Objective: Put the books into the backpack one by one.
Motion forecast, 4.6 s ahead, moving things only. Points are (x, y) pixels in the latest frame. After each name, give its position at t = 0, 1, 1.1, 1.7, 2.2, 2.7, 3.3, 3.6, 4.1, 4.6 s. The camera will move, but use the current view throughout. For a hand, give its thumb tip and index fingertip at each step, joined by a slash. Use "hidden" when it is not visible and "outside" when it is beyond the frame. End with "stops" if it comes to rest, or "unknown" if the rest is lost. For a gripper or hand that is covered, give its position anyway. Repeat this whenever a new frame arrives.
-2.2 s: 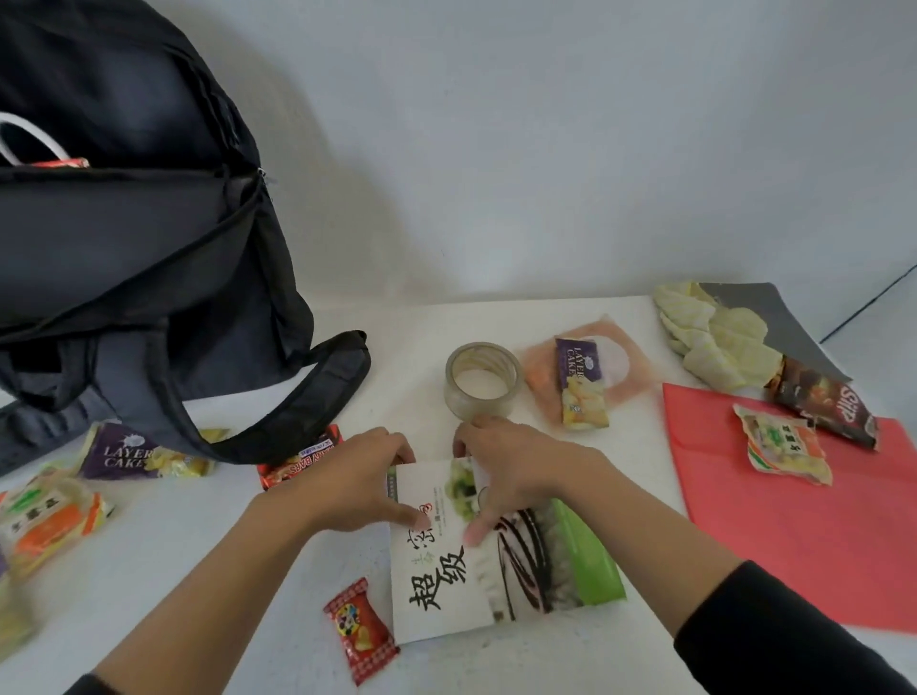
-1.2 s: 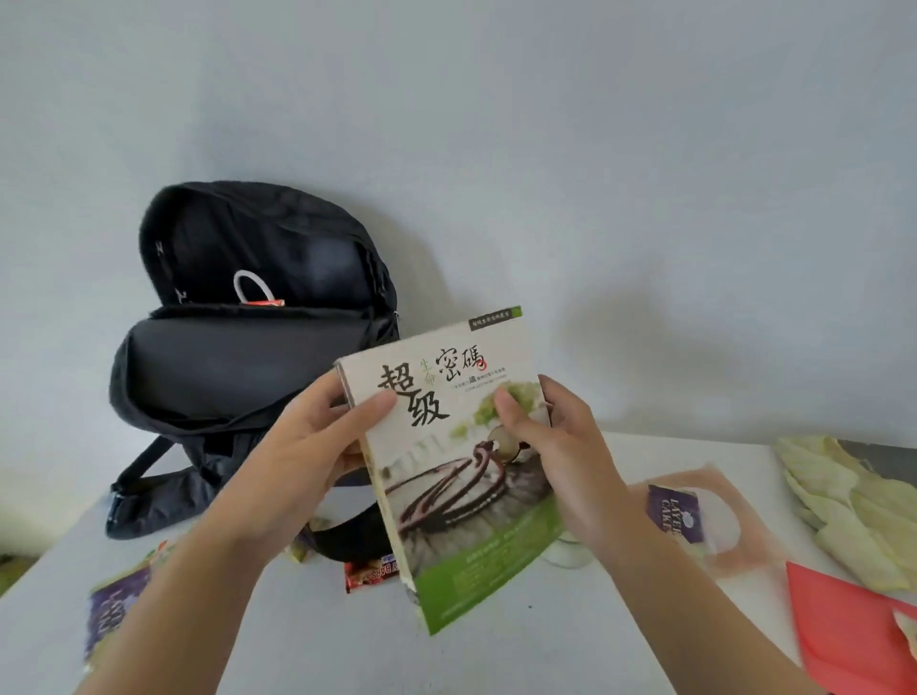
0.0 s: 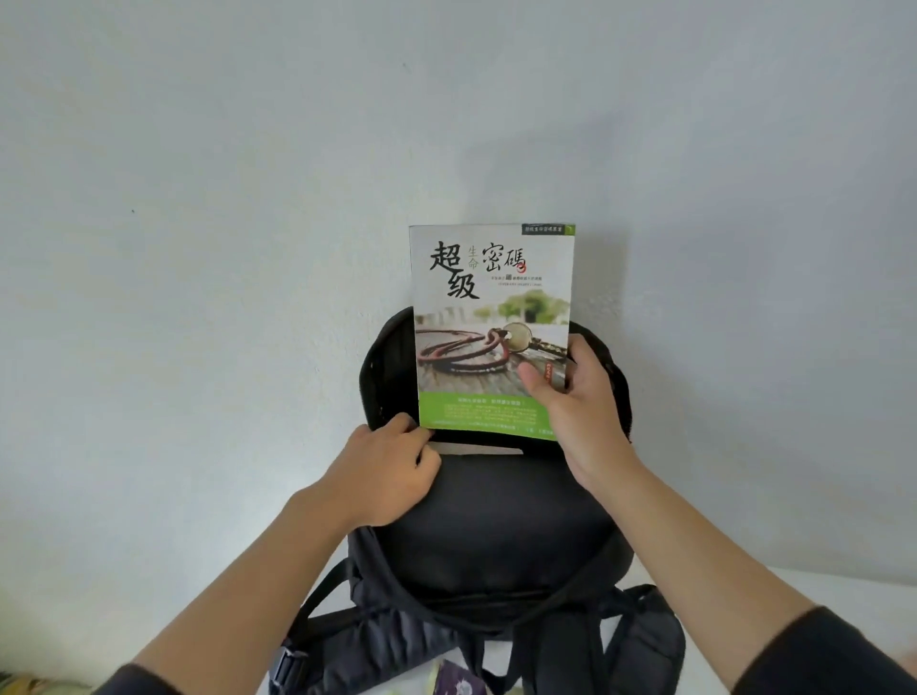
white and green paperback book: (491, 330) (424, 376) (417, 379) (430, 387) (422, 391) (469, 401) (486, 449) (494, 452) (490, 461) (490, 460)
left hand: (431, 440)/(437, 447) (429, 464)/(431, 466) (430, 462)/(433, 463) (398, 415)/(366, 380) (364, 390)/(346, 391) (428, 392)/(436, 334) (443, 452)/(473, 440) (454, 438)/(490, 442) (517, 483)/(509, 461) (615, 523)/(622, 495)
right hand: (518, 370)/(529, 341) (472, 400)/(480, 388) (468, 404)/(481, 400) (479, 423)/(492, 414) (477, 423)/(495, 389) (501, 453)/(516, 470) (508, 446)/(502, 421) (515, 437)/(529, 472) (529, 475)/(534, 473) (624, 527)/(610, 497)

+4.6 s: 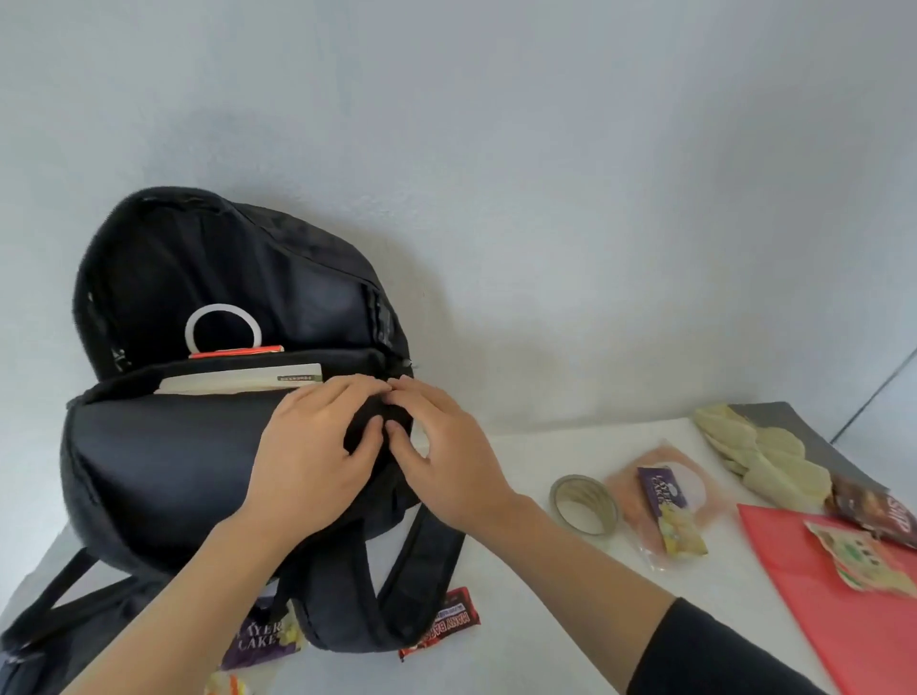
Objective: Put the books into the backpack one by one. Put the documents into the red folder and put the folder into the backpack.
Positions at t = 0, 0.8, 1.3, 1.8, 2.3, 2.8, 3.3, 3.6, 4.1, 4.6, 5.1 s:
red string-tie folder: (845, 609) (845, 609) (845, 609) (845, 609) (860, 652) (778, 651) (743, 631) (739, 623) (760, 626) (757, 624) (765, 615)
yellow and orange snack packet: (863, 559) (863, 559) (863, 559) (863, 559) (845, 545) (902, 564) (908, 505) (872, 485) (870, 496) outside outside
purple layer cake packet: (671, 510) (671, 510) (702, 488) (678, 462) (820, 482) stops
flat orange plastic pouch: (668, 494) (668, 494) (716, 485) (705, 457) (869, 467) stops
crumpled yellow cloth: (764, 459) (764, 459) (764, 459) (764, 459) (764, 459) (764, 459) (764, 459) (764, 459) (764, 459) (783, 446) (811, 444)
left hand: (377, 417)/(388, 392) (740, 520)/(754, 508) (716, 534)/(704, 510) (649, 522)/(653, 495) (804, 559)/(751, 494) (747, 577)/(726, 509) (677, 528)/(700, 506) (660, 531)/(690, 496) (747, 554)/(716, 505) (706, 521)/(704, 495) (692, 516)/(717, 495)
right hand: (389, 420)/(380, 397) (803, 500)/(813, 511) (746, 523)/(723, 499) (753, 536)/(739, 500) (826, 553)/(811, 535) (847, 572)/(841, 559) (816, 496)/(802, 494) (769, 475)/(752, 455) (784, 516)/(755, 499) (788, 513)/(776, 491) (829, 501)/(823, 502)

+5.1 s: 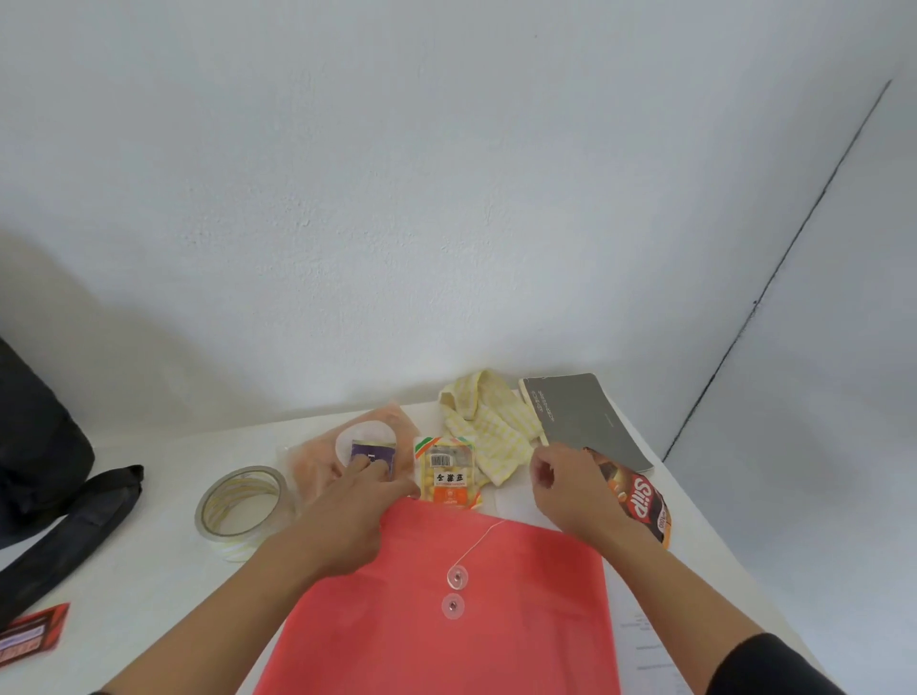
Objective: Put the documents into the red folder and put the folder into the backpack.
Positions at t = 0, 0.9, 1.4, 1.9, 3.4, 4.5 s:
red string-tie folder: (447, 616) (414, 640) (424, 654) (424, 654) (397, 596) (394, 592)
stack of printed documents: (642, 631) (607, 624) (628, 657) (518, 516) (514, 393) (487, 418)
left hand: (374, 510)/(422, 483) (415, 597)/(455, 528) (513, 525)/(501, 512) (442, 473)/(446, 446) (367, 469)/(355, 475) (326, 449)/(344, 459)
right hand: (552, 484)/(537, 487) (509, 541)/(515, 499) (508, 529)/(518, 512) (540, 497)/(566, 470) (550, 409)/(557, 391) (516, 440)/(517, 420)

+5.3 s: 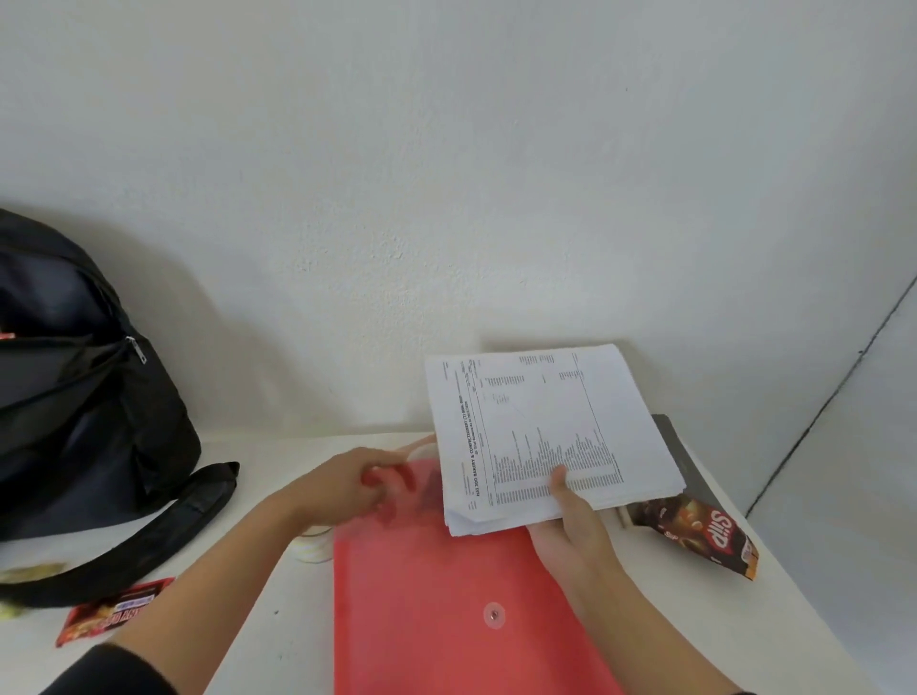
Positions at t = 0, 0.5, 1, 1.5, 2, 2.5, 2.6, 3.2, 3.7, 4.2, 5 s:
red string-tie folder: (470, 599) (497, 608) (497, 608) (497, 608) (497, 608) (497, 608) (501, 612) (504, 596) (509, 600) (501, 590) (467, 585)
stack of printed documents: (545, 434) (528, 442) (499, 441) (469, 479) (479, 460) (505, 429) (503, 424) (484, 431) (452, 446) (467, 433) (485, 467)
left hand: (375, 496)/(412, 493) (377, 477)/(395, 470) (439, 503)/(450, 468) (403, 484)/(404, 470) (397, 501)/(400, 483) (391, 487)/(395, 466) (423, 521)/(418, 507) (430, 527)/(449, 524) (443, 515)/(461, 519) (436, 511)/(454, 523) (421, 489)/(434, 488)
right hand: (547, 470)/(550, 451) (530, 476)/(530, 460) (510, 483)/(514, 455) (553, 485)/(551, 464) (558, 479)/(553, 456) (580, 456)/(576, 446) (577, 449)/(573, 441) (567, 433)/(560, 422) (541, 439)/(531, 430) (554, 427)/(544, 417) (558, 443)/(550, 444)

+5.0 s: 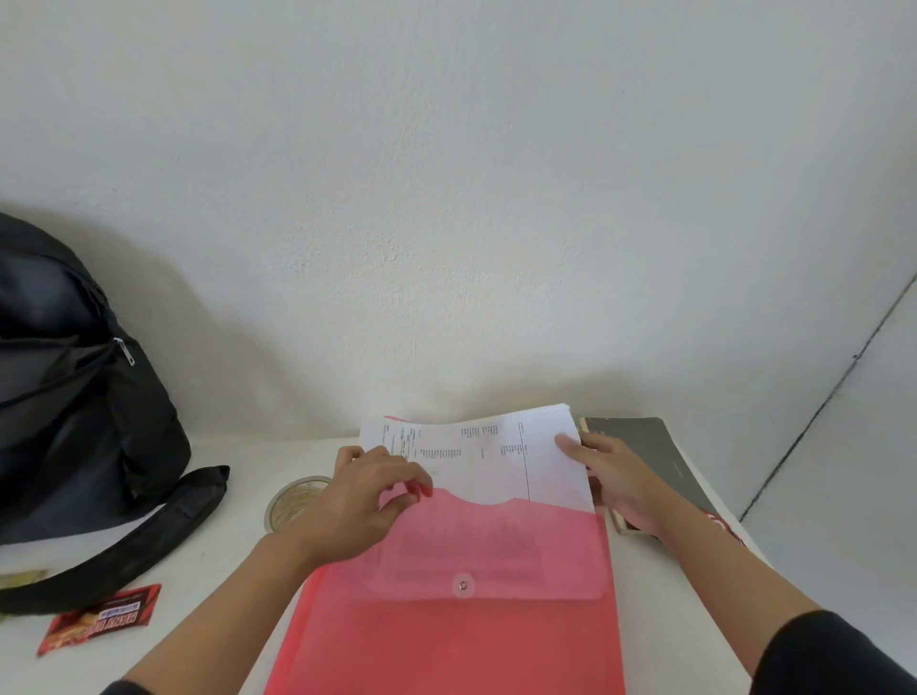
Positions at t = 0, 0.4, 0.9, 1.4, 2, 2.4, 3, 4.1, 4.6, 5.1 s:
red string-tie folder: (458, 599) (457, 597) (457, 590) (448, 593) (440, 596) (445, 600) (444, 603) (434, 642) (429, 623) (448, 600)
stack of printed documents: (480, 473) (480, 487) (470, 536) (446, 600) (436, 603) (439, 612) hidden hidden hidden hidden
left hand: (414, 495)/(428, 494) (411, 493)/(423, 490) (410, 497)/(422, 497) (417, 493)/(428, 489) (411, 495)/(421, 494) (445, 514)/(441, 504) (445, 508)/(445, 503) (442, 589)/(441, 533) (431, 577)/(442, 516) (419, 543)/(433, 493)
right hand: (554, 449)/(546, 449) (567, 473)/(554, 449) (556, 499)/(532, 473) (559, 528)/(538, 535) (542, 532)/(548, 546) (582, 537)/(537, 541) (539, 480)/(541, 497) (464, 564)/(466, 563) (447, 512)/(451, 516) (463, 482)/(468, 492)

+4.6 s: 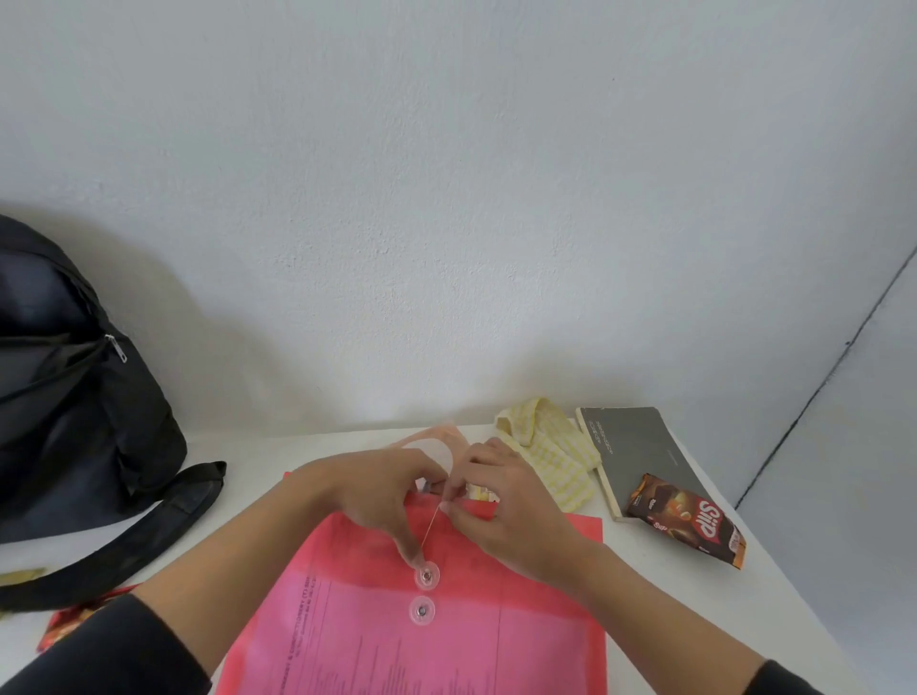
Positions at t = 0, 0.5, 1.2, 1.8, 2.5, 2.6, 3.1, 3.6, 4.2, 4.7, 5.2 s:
red string-tie folder: (423, 609) (438, 582) (469, 534) (479, 494) (475, 465) (478, 469) (481, 444) (480, 453) (466, 434) (484, 494) (491, 506)
left hand: (426, 566)/(437, 506) (414, 532)/(427, 483) (445, 484)/(455, 479) (450, 442)/(456, 399) (442, 411)/(446, 396) (445, 416)/(450, 401) (435, 410)/(436, 393) (433, 408)/(445, 401) (429, 447)/(458, 407) (476, 457)/(466, 412) (481, 451)/(473, 436)
right hand: (442, 502)/(445, 505) (456, 471)/(461, 481) (490, 442)/(495, 455) (513, 441)/(522, 447) (493, 465)/(497, 470) (485, 463)/(490, 468) (485, 464)/(487, 476) (458, 443)/(446, 442) (464, 453)/(450, 454) (457, 423)/(450, 432) (461, 416)/(450, 413)

